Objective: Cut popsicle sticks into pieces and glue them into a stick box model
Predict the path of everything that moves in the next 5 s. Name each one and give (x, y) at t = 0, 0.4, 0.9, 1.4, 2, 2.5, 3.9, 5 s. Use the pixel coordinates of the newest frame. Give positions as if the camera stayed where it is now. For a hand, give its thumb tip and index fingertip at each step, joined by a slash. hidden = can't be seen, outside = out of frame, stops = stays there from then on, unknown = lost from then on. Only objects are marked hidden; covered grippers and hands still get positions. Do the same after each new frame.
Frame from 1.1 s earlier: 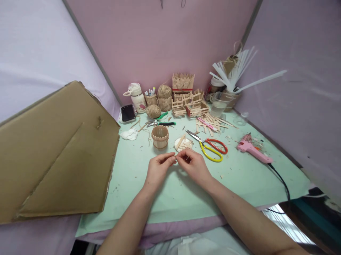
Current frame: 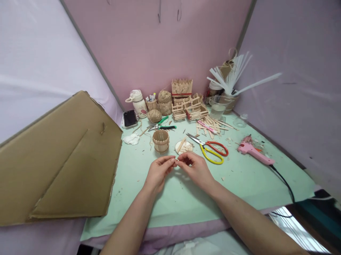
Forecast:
small cut stick piece: (176, 160) (171, 159) stops
pink hot glue gun: (254, 152) (254, 152) (249, 149) (242, 149) (204, 169) (203, 169) (203, 169) (257, 160)
left hand: (175, 159)/(175, 157) (171, 157)/(171, 156) (170, 158)/(170, 157) (170, 158)/(170, 157) (169, 159)/(170, 157) (170, 160)/(171, 158) (171, 160)/(171, 159) (167, 157)/(169, 157)
right hand: (178, 161)/(179, 162) (230, 147)/(230, 146) (244, 151)/(252, 152) (243, 153)/(231, 154) (208, 172)/(196, 175) (207, 172)/(196, 178) (207, 173)/(199, 181) (254, 154)/(265, 148)

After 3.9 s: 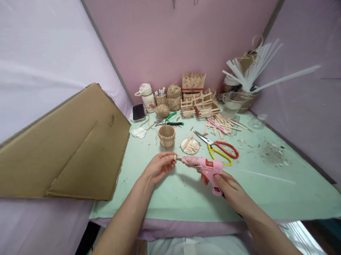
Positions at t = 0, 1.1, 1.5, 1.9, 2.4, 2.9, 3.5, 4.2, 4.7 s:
small cut stick piece: (175, 157) (173, 155) (173, 157) (171, 157) (184, 148) (192, 141) (165, 134) hidden hidden
pink hot glue gun: (208, 169) (273, 166) stops
left hand: (175, 156)/(175, 155) (171, 153)/(173, 153) (171, 155)/(174, 156) (170, 155)/(173, 155) (168, 154)/(164, 154) (173, 143)/(166, 129) (165, 144)/(167, 133) (167, 143)/(165, 133) unknown
right hand: (212, 173)/(203, 181) (269, 159)/(284, 154) (181, 158)/(179, 157) (178, 158)/(175, 159) (187, 149)/(185, 150) (195, 142)/(194, 144) (166, 135)/(168, 139) (168, 137)/(168, 141) (168, 136)/(169, 140)

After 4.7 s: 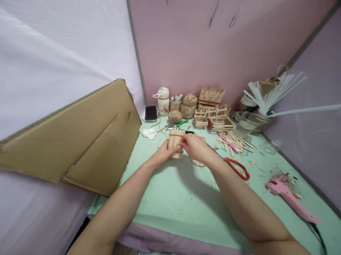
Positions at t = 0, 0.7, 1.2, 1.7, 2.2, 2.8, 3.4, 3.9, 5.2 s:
round popsicle-stick cup: (174, 142) (173, 141) (173, 141) (173, 141) (175, 141) (174, 145) (162, 132) (202, 133) (206, 124)
small cut stick piece: hidden (178, 139) (177, 140) (176, 140) (177, 139) (170, 141) (161, 130) hidden hidden
right hand: (182, 143)/(182, 147) (183, 140)/(184, 140) (187, 155)/(185, 154) (187, 156)/(184, 155) (187, 156)/(184, 155) (192, 150)/(190, 142) (190, 151)/(194, 154) (196, 136)/(208, 120) (223, 128)/(221, 125)

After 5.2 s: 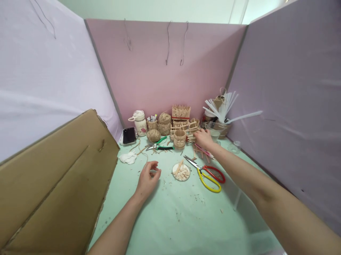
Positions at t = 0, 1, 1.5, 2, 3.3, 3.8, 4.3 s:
pink hot glue gun: (256, 191) (256, 191) (256, 191) (256, 191) (256, 191) (241, 189) (220, 186)
popsicle-stick box with red side: (195, 136) (206, 152) (203, 198) (200, 238) (190, 234) stops
popsicle-stick lattice panel: hidden hidden (170, 170) (164, 184) (170, 180) (172, 182) (174, 180)
left hand: (159, 170)/(159, 164) (187, 179)/(192, 176) (167, 181)/(171, 179) (157, 187)/(158, 197) (161, 182)/(167, 178) (159, 185)/(167, 178) (162, 178)/(169, 175)
right hand: (197, 140)/(195, 137) (224, 164)/(220, 166) unknown

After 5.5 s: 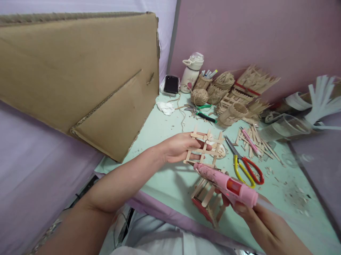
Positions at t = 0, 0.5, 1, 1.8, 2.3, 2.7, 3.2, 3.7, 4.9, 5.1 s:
right hand: (231, 204)/(216, 191) (231, 205)/(227, 213) (233, 199)/(226, 207) (231, 199)/(228, 211) (229, 199)/(229, 213) (232, 200)/(231, 212) (236, 203)/(234, 216) (238, 205)/(226, 206) (233, 199)/(213, 175) (231, 199)/(213, 177)

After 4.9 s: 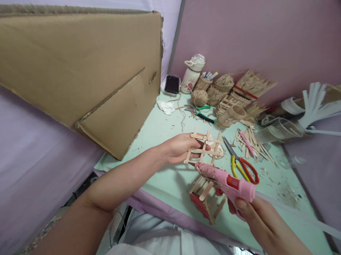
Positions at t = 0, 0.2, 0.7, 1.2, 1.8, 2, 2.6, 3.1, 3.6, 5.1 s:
pink hot glue gun: (228, 184) (228, 184) (227, 183) (226, 185) (228, 186) (226, 185) (232, 185) (225, 184) (231, 184) (235, 188)
right hand: (232, 196)/(213, 174) (231, 196)/(213, 176) (230, 194)/(212, 169) (233, 203)/(233, 216) (234, 205)/(230, 215) (232, 202)/(233, 216) (238, 202)/(238, 214) (228, 197)/(214, 168) (237, 197)/(216, 171) (241, 204)/(233, 214)

